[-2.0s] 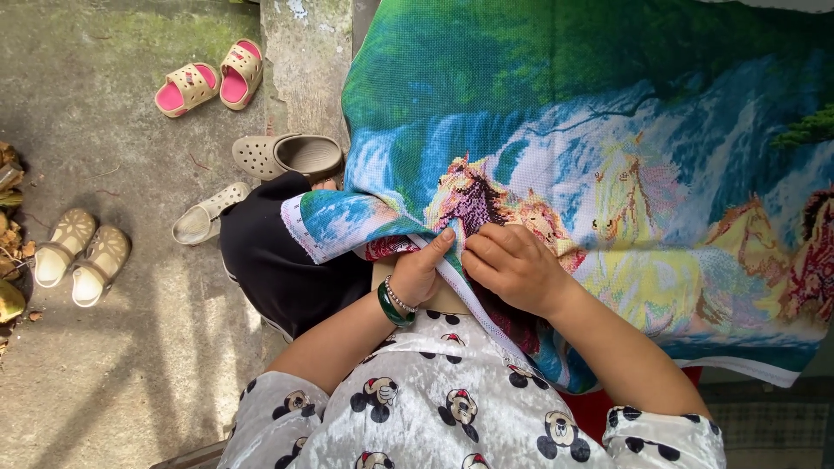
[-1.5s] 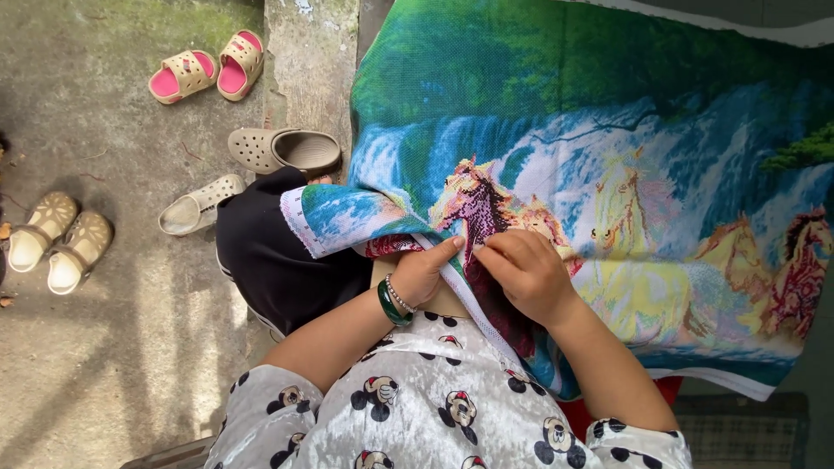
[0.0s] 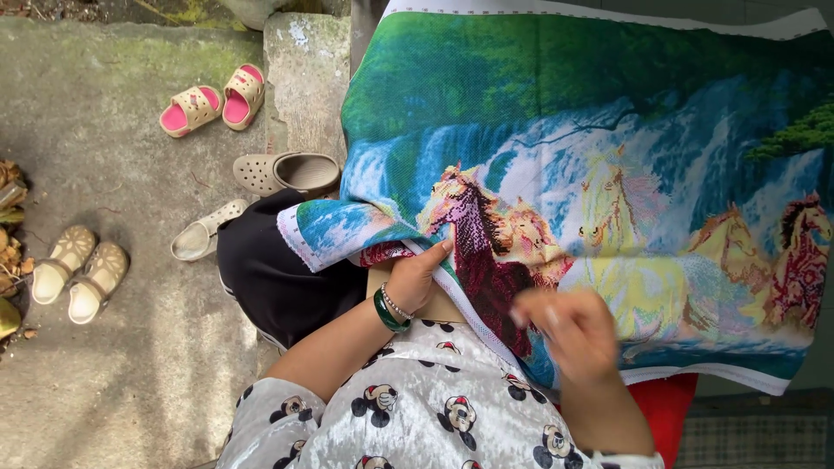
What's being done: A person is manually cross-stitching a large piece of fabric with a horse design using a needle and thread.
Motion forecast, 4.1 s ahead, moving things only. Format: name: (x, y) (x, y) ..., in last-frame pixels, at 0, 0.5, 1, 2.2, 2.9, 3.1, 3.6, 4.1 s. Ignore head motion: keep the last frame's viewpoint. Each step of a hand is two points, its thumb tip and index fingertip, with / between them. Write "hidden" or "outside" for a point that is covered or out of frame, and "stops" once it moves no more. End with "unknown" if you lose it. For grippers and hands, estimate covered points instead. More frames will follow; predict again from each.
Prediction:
horse-pattern cross-stitch fabric: (563, 195) (569, 193) (580, 191) (579, 172) stops
needle with dark red thread: (513, 310) (471, 213) (482, 199) (504, 168) (560, 266) (554, 268) (546, 271) (546, 270)
left hand: (459, 242)/(449, 228) (427, 261)/(423, 262) (478, 214)/(490, 185) (458, 230)/(451, 192) (468, 239)/(460, 194) (447, 274)/(448, 228) (308, 369)/(327, 318) (319, 346)/(308, 304)
right hand: (554, 315)/(544, 327) (481, 214)/(476, 216) (496, 206)/(489, 204) (517, 171)/(511, 165) (599, 256)/(602, 257) (596, 270)/(599, 270) (583, 265)/(587, 267) (582, 265)/(585, 266)

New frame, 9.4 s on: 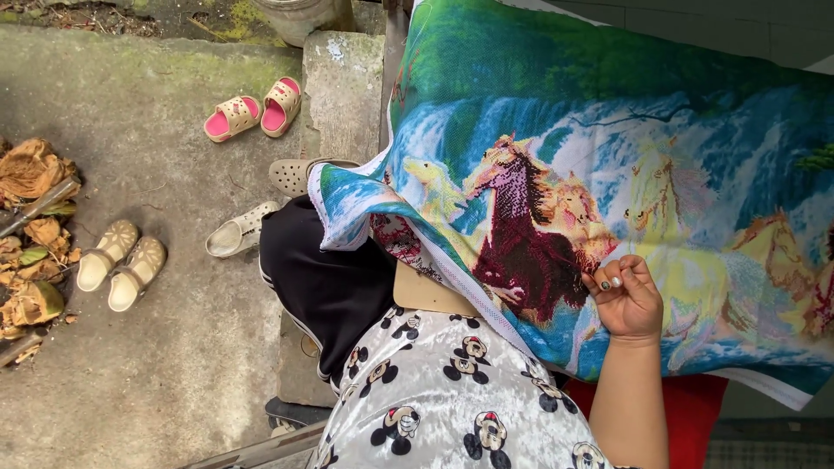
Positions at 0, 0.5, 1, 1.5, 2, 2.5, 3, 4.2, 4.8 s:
needle with dark red thread: (585, 276) (582, 282) (483, 272) (492, 269) (493, 292) (608, 254) (525, 224) (509, 222) (509, 221)
left hand: (254, 405)/(234, 409) (353, 334)/(339, 340) (433, 266)/(404, 218) (409, 256)/(387, 239) (495, 216)/(484, 218) (507, 224)/(488, 220) (507, 227)/(494, 215) stops
right hand: (625, 270)/(625, 267) (616, 268)/(618, 264) (496, 268)/(494, 264) (507, 262)/(507, 262) (501, 283)/(499, 279) (626, 249)/(625, 241) (542, 228)/(529, 226) (518, 228)/(514, 225) (517, 221)/(514, 221)

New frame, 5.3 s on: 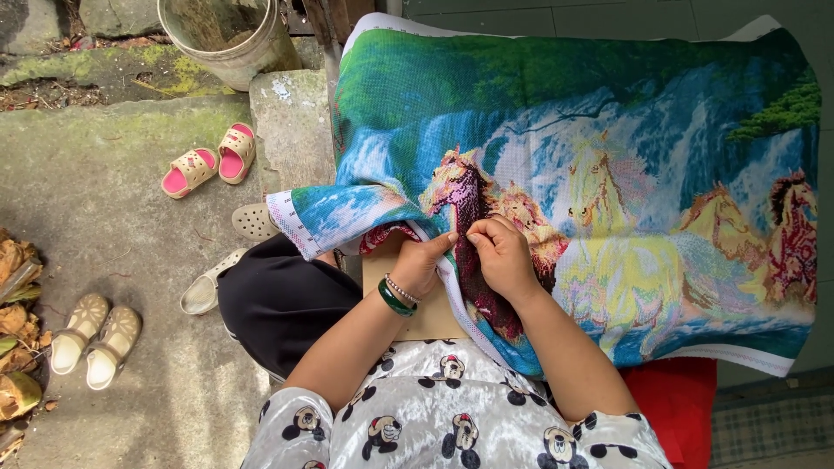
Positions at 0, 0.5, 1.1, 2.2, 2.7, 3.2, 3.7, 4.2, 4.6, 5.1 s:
needle with dark red thread: (464, 234) (465, 235) (466, 234) (425, 357) (464, 240) (462, 239) (459, 235) stops
left hand: (466, 237)/(456, 225) (465, 241)/(454, 227) (468, 243)/(458, 228) (453, 235)/(455, 233) (467, 239)/(454, 224) (466, 242)/(453, 225) (466, 251)/(455, 232) (466, 250)/(454, 232) (467, 251)/(454, 233) (466, 254)/(454, 241)
right hand: (471, 233)/(469, 234) (471, 232)/(468, 235) (471, 233)/(474, 225) (430, 366)/(423, 371) (473, 247)/(468, 241) (472, 244)/(467, 239) (479, 228)/(475, 236) (464, 224)/(464, 225) (460, 220)/(460, 215) (458, 223)/(459, 223)

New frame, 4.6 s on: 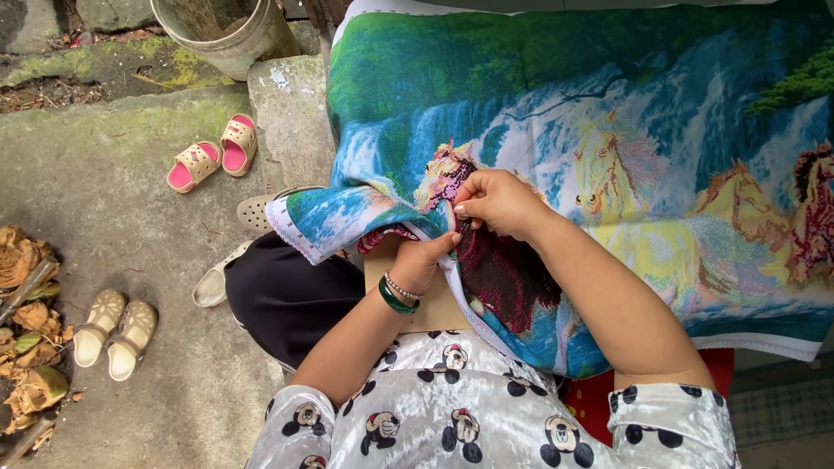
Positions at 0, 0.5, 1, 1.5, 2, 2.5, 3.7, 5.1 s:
needle with dark red thread: (456, 219) (456, 222) (454, 223) (455, 208) hidden hidden (491, 255) (465, 231)
right hand: (459, 210)/(459, 204) (457, 212)/(458, 212) (455, 218)/(457, 217) (473, 212)/(461, 212) (507, 180)/(492, 170) (488, 223)/(459, 214) (505, 263)/(494, 267) (472, 229)/(470, 229)

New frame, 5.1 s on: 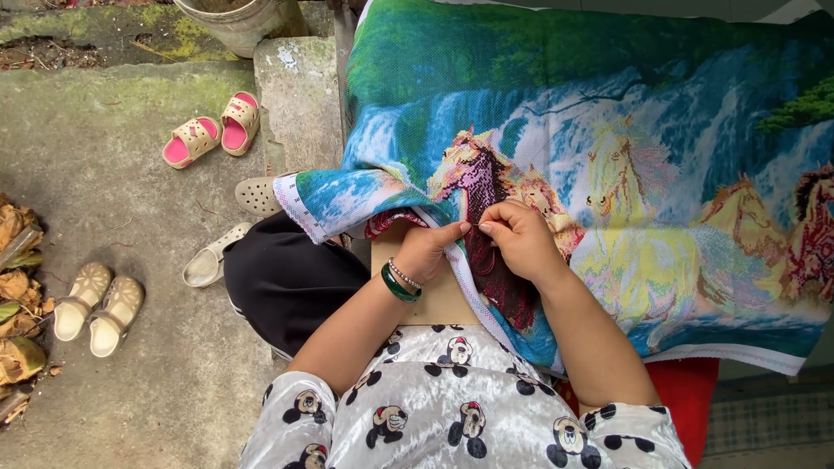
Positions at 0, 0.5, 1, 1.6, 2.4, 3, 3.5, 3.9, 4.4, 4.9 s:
needle with dark red thread: (476, 225) (478, 226) (480, 228) (480, 228) (475, 225) (444, 327) (476, 238) (475, 234) (474, 233) (465, 239)
left hand: (477, 232)/(466, 214) (476, 233)/(468, 213) (477, 234)/(473, 213) (478, 237)/(473, 216) (477, 238)/(473, 216) (464, 225)/(467, 217) (467, 230)/(462, 232) (467, 229)/(463, 229) (467, 236)/(460, 224) (476, 220)/(466, 213)
right hand: (483, 224)/(481, 224) (483, 222)/(482, 224) (487, 224)/(485, 227) (485, 223)/(481, 227) (491, 230)/(475, 221) (443, 386)/(425, 395) (484, 239)/(484, 233) (484, 237)/(481, 235) (482, 238)/(483, 237) (470, 239)/(476, 236)

